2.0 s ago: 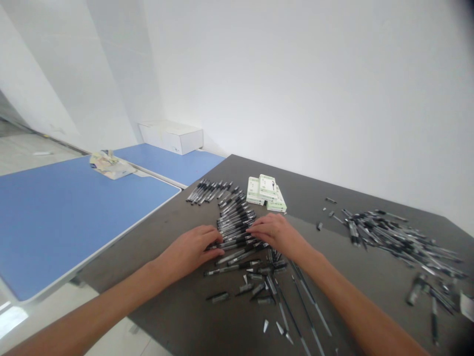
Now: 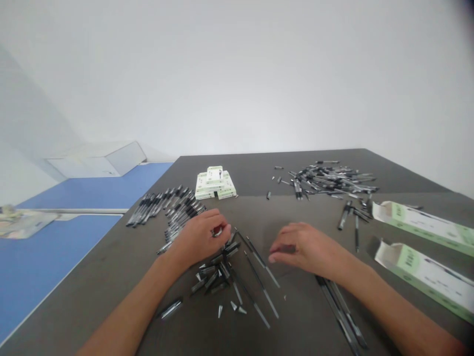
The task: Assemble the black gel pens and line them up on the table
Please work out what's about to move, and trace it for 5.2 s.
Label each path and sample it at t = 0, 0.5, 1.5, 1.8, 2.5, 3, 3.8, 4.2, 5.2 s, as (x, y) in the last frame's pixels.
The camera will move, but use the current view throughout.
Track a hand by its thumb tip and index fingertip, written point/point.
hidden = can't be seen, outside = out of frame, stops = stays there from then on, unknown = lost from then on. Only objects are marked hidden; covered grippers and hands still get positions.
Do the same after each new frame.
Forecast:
thin black ink refill: (263, 262) (263, 262) (267, 253) (271, 255) (281, 244) (287, 234) (289, 229) (287, 221) (252, 230)
left hand: (229, 226)/(224, 237) (222, 256)/(226, 257) (210, 289)/(215, 294) (212, 279)/(210, 285) (217, 252)/(218, 256) (220, 250)/(219, 255) (220, 250)/(216, 258) (228, 241)/(225, 247) unknown
right hand: (269, 259)/(271, 257) (261, 260)/(260, 261) (273, 257)/(266, 253) (273, 258)/(265, 250) (284, 246)/(275, 241) (288, 237)/(282, 234) (293, 234)/(288, 233) (292, 232)/(284, 230) (290, 186)/(293, 182)

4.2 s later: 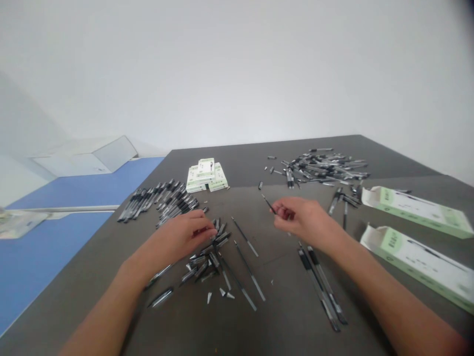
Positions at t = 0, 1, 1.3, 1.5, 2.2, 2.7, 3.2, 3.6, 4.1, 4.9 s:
thin black ink refill: (274, 210) (238, 220) (224, 224) (213, 227) (207, 220) (235, 232) (239, 233) (249, 226) (296, 211) (303, 213)
clear pen barrel with black grip: hidden hidden (291, 179) (293, 180) (242, 231) (251, 245) (239, 250) (236, 251) (247, 258) (247, 258)
right hand: (279, 220)/(272, 218) (281, 175)/(284, 171) (287, 177)/(291, 172) (283, 175)/(287, 170) (245, 243)/(254, 254) (241, 256)/(240, 238) (237, 241)/(233, 240) (248, 221)/(243, 232) (329, 178)/(317, 184) (337, 179)/(328, 185)

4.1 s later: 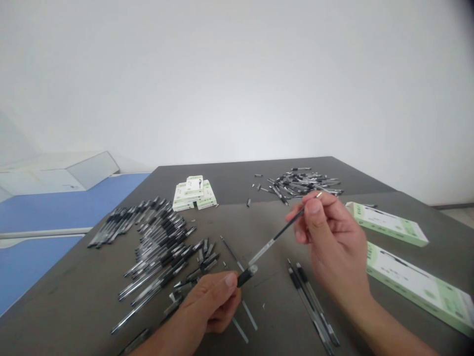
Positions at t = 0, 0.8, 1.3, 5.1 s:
clear pen barrel with black grip: (238, 282) (238, 281) (238, 279) (217, 243)
left hand: (236, 274)/(222, 315) (234, 275)/(218, 312) (234, 272)/(218, 312) (207, 249)/(214, 284)
right hand: (310, 198)/(300, 203) (316, 200)/(309, 204) (303, 209)/(301, 210) (256, 182)/(247, 177)

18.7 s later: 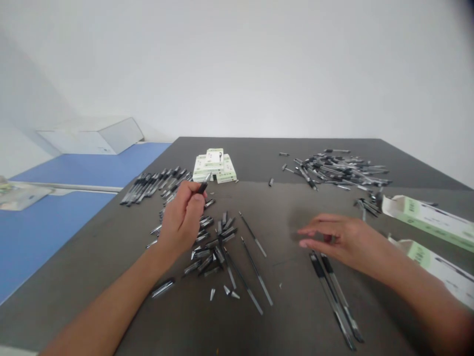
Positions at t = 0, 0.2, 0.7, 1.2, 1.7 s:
clear pen barrel with black grip: (204, 189) (195, 181) (196, 180) (193, 173) (194, 176)
silver cone pen tip: (209, 180) (200, 172) (201, 171) (197, 162) (198, 164)
right hand: (303, 241)/(298, 236) (305, 236)/(300, 230) (283, 229)/(276, 223) (220, 247)/(219, 249) (223, 258)/(222, 258)

